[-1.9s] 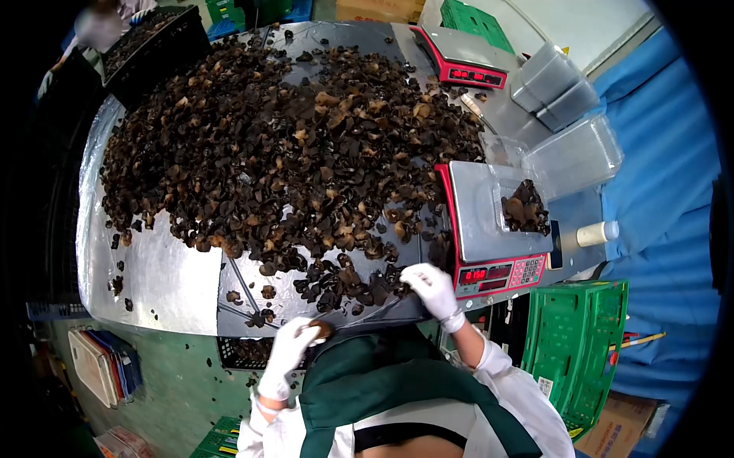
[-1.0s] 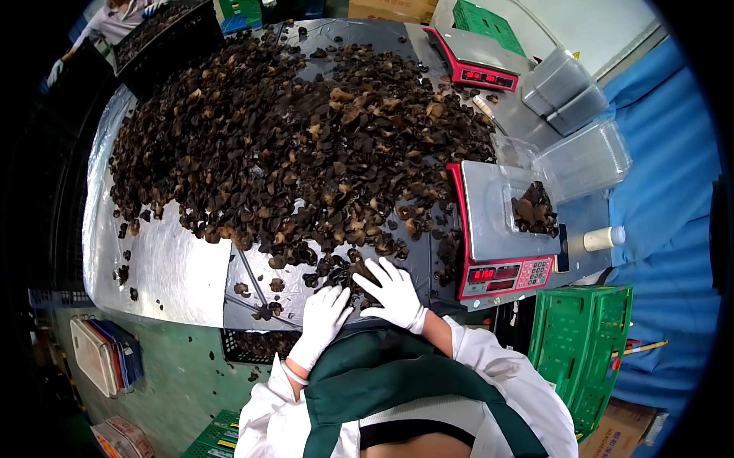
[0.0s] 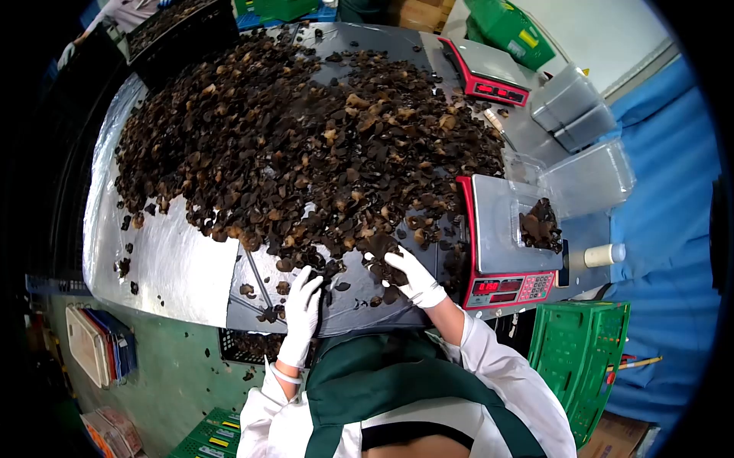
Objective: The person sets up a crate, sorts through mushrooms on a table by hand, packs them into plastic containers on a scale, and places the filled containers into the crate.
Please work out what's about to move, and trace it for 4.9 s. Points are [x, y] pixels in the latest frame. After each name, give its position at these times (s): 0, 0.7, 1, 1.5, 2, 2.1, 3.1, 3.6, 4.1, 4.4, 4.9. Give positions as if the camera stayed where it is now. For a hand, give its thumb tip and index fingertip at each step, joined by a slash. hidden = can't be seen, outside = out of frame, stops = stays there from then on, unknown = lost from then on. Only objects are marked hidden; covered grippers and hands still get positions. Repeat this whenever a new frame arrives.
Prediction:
handful of dark mushrooms: [383, 260] [398, 261] [441, 265] [578, 217] hidden hidden hidden hidden hidden hidden hidden
dark wood ear mushroom piece: hidden hidden hidden hidden hidden hidden hidden hidden [536, 234] [510, 243] hidden
left hand: [317, 291]/[319, 278] [323, 257]/[349, 250] [352, 255]/[369, 246] [423, 262]/[424, 253] [439, 280]/[438, 270] [470, 267]/[463, 250] [511, 265]/[512, 239] [520, 243]/[524, 228] [530, 245]/[525, 227] [505, 239]/[504, 238] [256, 349]/[247, 345]
right hand: [386, 254]/[371, 247] [413, 246]/[382, 241] [433, 251]/[420, 242] [559, 226]/[562, 206] [581, 218]/[575, 204] [578, 217]/[570, 204] [548, 235]/[547, 226] [551, 239]/[556, 231] [550, 235]/[552, 231] [554, 234]/[554, 225] [499, 276]/[497, 270]

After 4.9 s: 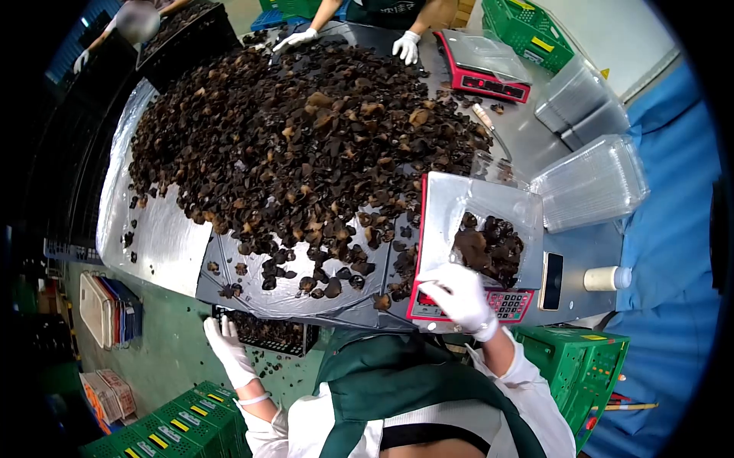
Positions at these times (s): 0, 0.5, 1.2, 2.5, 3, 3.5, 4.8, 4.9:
clear plastic clamshell container: [490, 243] [490, 243] [490, 243] [484, 238] [485, 240] [464, 249] [453, 263] [437, 305]
left hand: [207, 317]/[206, 314] [333, 294]/[331, 280] [273, 273]/[284, 271] [383, 256]/[389, 236] [452, 256]/[449, 232] [426, 262]/[428, 243] [414, 278]/[414, 272] [405, 273]/[412, 266]
right hand: [426, 286]/[424, 279] [366, 272]/[366, 262] [337, 256]/[347, 246] [550, 235]/[555, 226] [514, 277]/[552, 233] [493, 285]/[523, 236] [489, 298]/[497, 277] [479, 309]/[506, 273]

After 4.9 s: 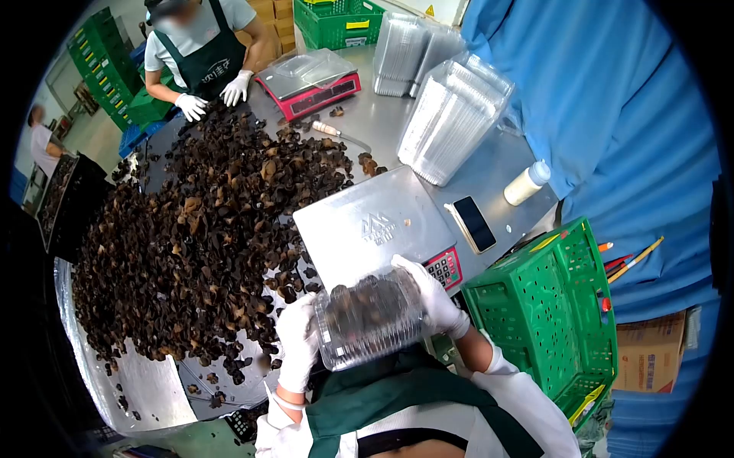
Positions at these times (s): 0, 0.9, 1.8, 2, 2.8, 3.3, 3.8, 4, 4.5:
clear plastic clamshell container: [369, 317] [594, 261] hidden hidden hidden hidden hidden hidden hidden
clear plastic clamshell container: hidden hidden [477, 102] [475, 113] [349, 242] [339, 252] stops
left hand: [315, 312]/[314, 304] [335, 302]/[340, 296] [279, 364]/[283, 353] [257, 369]/[265, 361] [213, 378]/[215, 371] [250, 348]/[245, 340] [261, 383]/[251, 367] [259, 374]/[250, 359] [246, 385]/[234, 368]
right hand: [397, 302]/[399, 259] [598, 273]/[617, 259] [475, 120]/[480, 122] [479, 129]/[488, 127] [382, 301]/[381, 289] [259, 318]/[242, 308] [295, 363]/[278, 358] [298, 351]/[284, 330] [272, 303]/[262, 287]

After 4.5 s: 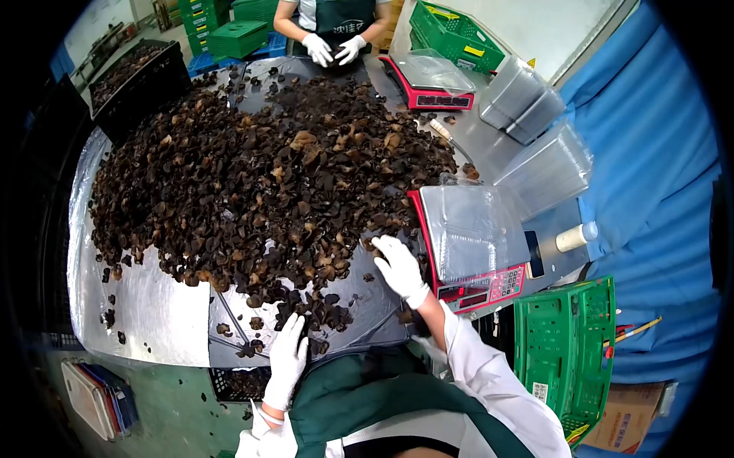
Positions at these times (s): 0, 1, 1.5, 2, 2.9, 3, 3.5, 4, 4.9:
handful of dark mushrooms: hidden [294, 312] [294, 312] [294, 312] [298, 316] [299, 317] [298, 303] [419, 258] [524, 249]
handful of dark mushrooms: hidden [335, 310] [335, 310] [335, 310] [350, 295] [351, 293] [359, 284] [469, 257] [514, 256]
left hand: [306, 339]/[302, 317] [315, 356]/[309, 349] [301, 339]/[293, 333] [293, 339]/[266, 319] [307, 327]/[301, 310] [304, 328]/[303, 313] [284, 295]/[294, 283] [371, 246]/[395, 236] [475, 240]/[474, 228]
right hand: [375, 260]/[373, 241] [396, 295]/[395, 280] [394, 308]/[394, 296] [372, 326]/[372, 291] [312, 327]/[294, 302] [315, 323]/[300, 304] [363, 258]/[342, 263] [487, 234]/[462, 229] [512, 230]/[502, 220]

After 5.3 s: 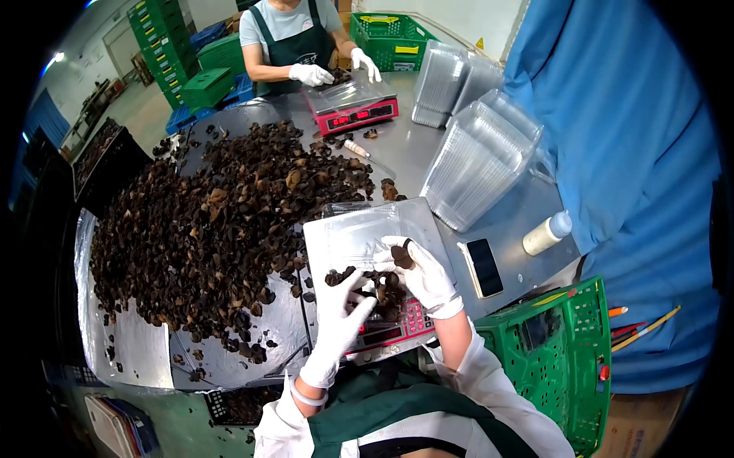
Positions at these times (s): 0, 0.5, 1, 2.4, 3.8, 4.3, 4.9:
clear plastic clamshell container: [367, 275] [365, 277] [365, 274] [358, 262] stops
left hand: [368, 300]/[359, 276] [330, 302]/[326, 285] [334, 325]/[312, 291] [324, 335]/[327, 339] [230, 353]/[225, 345] [235, 360]/[233, 358] [236, 335]/[228, 321]
right hand: [410, 244]/[383, 241] [391, 278]/[386, 255] [384, 317]/[383, 312] [331, 323]/[317, 309] [256, 360]/[247, 353] [238, 337]/[226, 317] [257, 313]/[246, 310]

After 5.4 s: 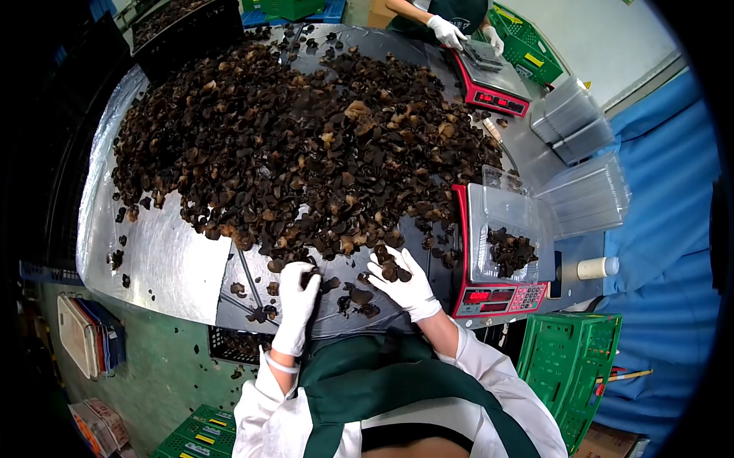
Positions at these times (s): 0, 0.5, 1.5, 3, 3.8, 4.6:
small bunch of dark mushrooms: [390, 267] [341, 288] [365, 283] [538, 252] hidden hidden
left hand: [316, 279]/[309, 272] [316, 310]/[310, 302] [342, 305]/[334, 295] [314, 305]/[316, 297] [333, 218]/[328, 195] [335, 304]/[332, 292]
right hand: [405, 250]/[383, 248] [345, 279]/[331, 271] [368, 296]/[367, 287] [546, 243]/[549, 232] [365, 198]/[361, 164] [386, 304]/[382, 292]

